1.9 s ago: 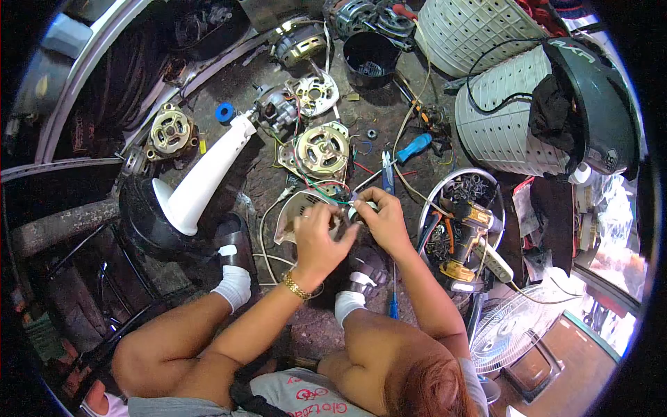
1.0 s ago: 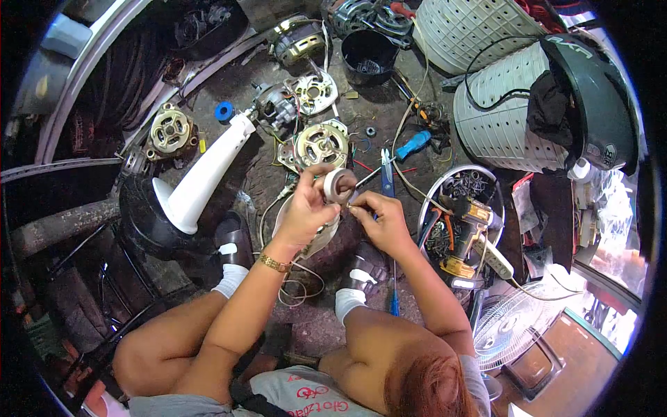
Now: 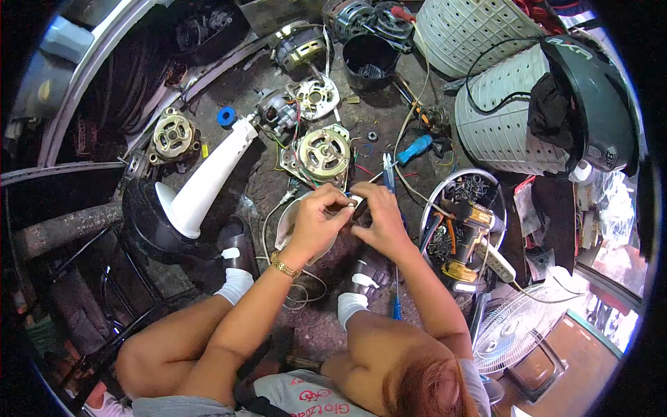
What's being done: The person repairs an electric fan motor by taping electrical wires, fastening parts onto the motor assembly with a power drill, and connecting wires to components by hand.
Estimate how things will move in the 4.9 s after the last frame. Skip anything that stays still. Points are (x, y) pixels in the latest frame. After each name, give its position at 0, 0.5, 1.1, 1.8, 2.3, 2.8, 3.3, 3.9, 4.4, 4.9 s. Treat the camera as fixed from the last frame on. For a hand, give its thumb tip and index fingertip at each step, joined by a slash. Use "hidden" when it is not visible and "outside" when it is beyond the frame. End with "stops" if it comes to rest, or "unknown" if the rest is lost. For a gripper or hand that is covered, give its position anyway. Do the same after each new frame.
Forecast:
white tape roll: (359, 206) (362, 213) (370, 219) (378, 225) (371, 224) (364, 228) hidden hidden (360, 217) (353, 185)
left hand: (350, 211)/(349, 204) (348, 207)/(344, 204) (369, 183)/(349, 196) (372, 207)/(354, 165) (342, 217)/(340, 203) (332, 210)/(330, 206) (331, 211)/(328, 210) (332, 195)/(328, 186) (324, 212)/(321, 203) (283, 216)/(292, 205)
right hand: (352, 226)/(357, 192) (354, 226)/(357, 196) (350, 223)/(357, 212) (349, 205)/(343, 209) (346, 204)/(347, 216) (343, 208)/(349, 209) (342, 219)/(345, 213) (346, 212)/(351, 207) (337, 201)/(343, 193) (331, 153)/(332, 165)

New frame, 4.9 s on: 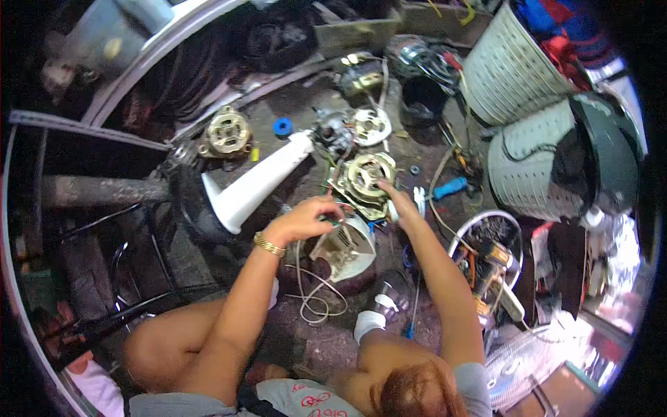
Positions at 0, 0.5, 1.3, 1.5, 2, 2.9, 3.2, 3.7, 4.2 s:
white tape roll: (392, 212) (425, 227) (497, 173) (454, 222) (419, 233) (416, 245) hidden hidden hidden
brass-coloured motor with mounting plate: (369, 176) (405, 180) (403, 157) (326, 82) (208, 135) (186, 130) stops
white fan stand with black base and motor: (257, 182) (257, 182) (257, 182) (257, 182) (257, 182) (257, 182) (283, 166) (256, 156) (357, 142)
white vented plastic motor cover: (345, 248) (345, 248) (345, 248) (345, 248) (345, 248) (345, 248) (345, 248) (364, 266) (363, 273)
left hand: (330, 228)/(340, 219) (388, 184)/(357, 140) (383, 169)/(382, 130) (281, 104)/(329, 97) (191, 137)/(207, 131) (328, 148)/(316, 91) (307, 157)/(298, 124) (290, 138)/(291, 69) (352, 135)/(338, 100)
right hand: (378, 179)/(375, 191) (421, 198)/(432, 189) (469, 153)/(496, 120) (462, 187)/(456, 176) (410, 207)/(408, 197) (427, 225)/(418, 214) (367, 242)/(378, 217) (392, 266)/(393, 248) (387, 277)/(394, 257)

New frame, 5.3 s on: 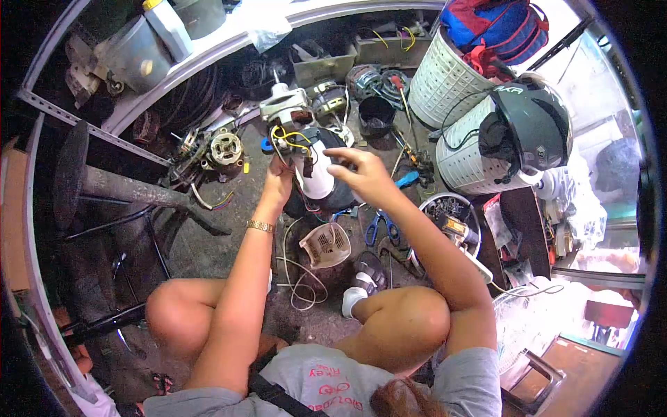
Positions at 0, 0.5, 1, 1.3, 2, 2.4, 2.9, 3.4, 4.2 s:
white tape roll: hidden hidden (348, 208) (326, 192) (320, 192) (316, 188) (299, 185) stops
white fan stand with black base and motor: (311, 162) (284, 143) (251, 145) (235, 144) (235, 144) (227, 145) stops
left hand: (294, 155)/(298, 147) (294, 189)/(297, 174) (307, 184)/(310, 180) (304, 196)/(299, 184) (312, 195)/(308, 194) (289, 192)/(288, 188) (289, 191)/(291, 184) (293, 192)/(292, 187) (282, 189)/(289, 188)
right hand: (329, 170)/(329, 154) (308, 184)/(312, 181) (349, 201)/(346, 156) (333, 208)/(352, 130) (328, 212)/(325, 150) (323, 191)/(322, 177) (301, 187)/(310, 172) (295, 185)/(309, 167) (293, 187)/(296, 172)

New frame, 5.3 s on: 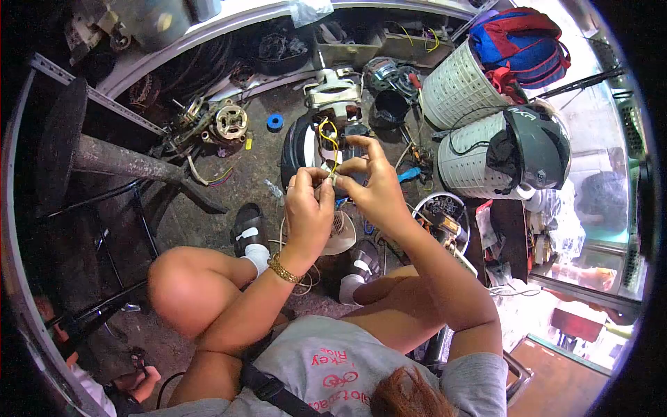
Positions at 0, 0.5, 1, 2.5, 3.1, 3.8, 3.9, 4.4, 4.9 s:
white tape roll: (346, 175) (343, 177) (343, 180) (340, 177) (340, 161) (340, 138) (301, 144) (327, 168) (309, 147)
white fan stand with black base and motor: (325, 141) (323, 140) (324, 143) (320, 144) (328, 170) (324, 151) (330, 166) (325, 139) (337, 169)
left hand: (326, 182)/(321, 178) (321, 184)/(317, 181) (326, 182)/(331, 179) (322, 183)/(321, 175) (310, 170)/(297, 168) (309, 171)/(300, 167) (312, 169)/(300, 168) (300, 168)/(294, 164) (313, 169)/(305, 172)
right hand: (340, 178)/(351, 141) (335, 179)/(347, 153) (334, 183)/(340, 166) (352, 186)/(340, 149) (282, 148)/(283, 107) (344, 145)/(333, 125) (307, 128)/(319, 106) (337, 186)/(343, 126) (302, 133)/(315, 109)

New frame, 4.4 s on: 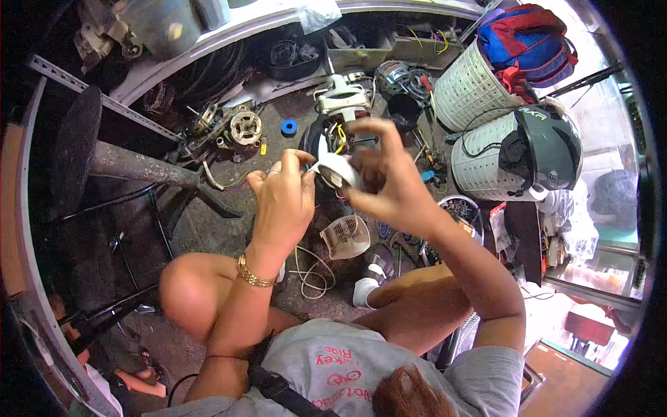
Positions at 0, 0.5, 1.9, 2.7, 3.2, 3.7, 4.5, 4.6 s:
white tape roll: (339, 173) (321, 152) (319, 131) (316, 152) (330, 166) (315, 143) (331, 178) (339, 172)
white fan stand with black base and motor: (337, 144) (349, 173) (349, 169) (352, 174) (344, 167) (344, 167) (341, 153) (341, 145)
left hand: (313, 173)/(307, 169) (326, 174)/(318, 177) (330, 172)/(321, 175) (331, 172)/(318, 171) (329, 162)/(311, 163) (322, 167)/(309, 162) (318, 166)/(314, 162) (315, 167)/(309, 159)
right hand: (349, 190)/(354, 132) (315, 138)/(326, 115) (322, 132)/(329, 84) (308, 141)/(321, 111) (305, 124)/(321, 103) (329, 128)/(331, 110) (358, 201)/(342, 181) (359, 181)/(342, 161)

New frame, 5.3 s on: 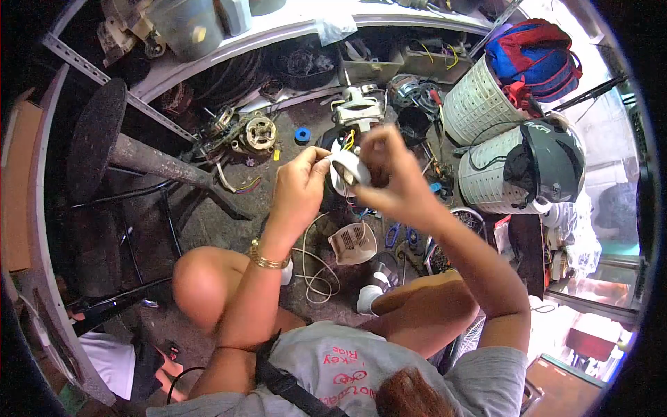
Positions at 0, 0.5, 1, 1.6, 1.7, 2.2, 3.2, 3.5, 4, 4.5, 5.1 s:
white tape roll: (348, 172) (311, 139) (350, 126) (313, 145) (317, 153) (332, 188) (311, 150) (348, 178) (305, 142) (353, 178) (344, 148)
white fan stand with black base and motor: (353, 143) (370, 176) (367, 174) (365, 173) (366, 174) (355, 150) (368, 119) (357, 153) (364, 183) (364, 148) (364, 183)
left hand: (325, 163)/(324, 159) (334, 158)/(321, 162) (323, 151)/(324, 150) (335, 159)/(321, 161) (334, 161)/(321, 160) (322, 167)/(333, 167) (317, 167)/(314, 152) (328, 175)/(328, 167) (327, 174)/(316, 168) (328, 179)/(325, 171) (321, 171)/(316, 166)
right hand: (352, 187)/(363, 145) (320, 141)/(340, 113) (350, 141)/(364, 94) (318, 145)/(324, 121) (307, 143)/(311, 108) (346, 218)/(351, 169) (310, 180)/(310, 111) (368, 197)/(351, 180) (309, 145)/(307, 92) (370, 192)/(360, 160) (348, 147)/(353, 109)

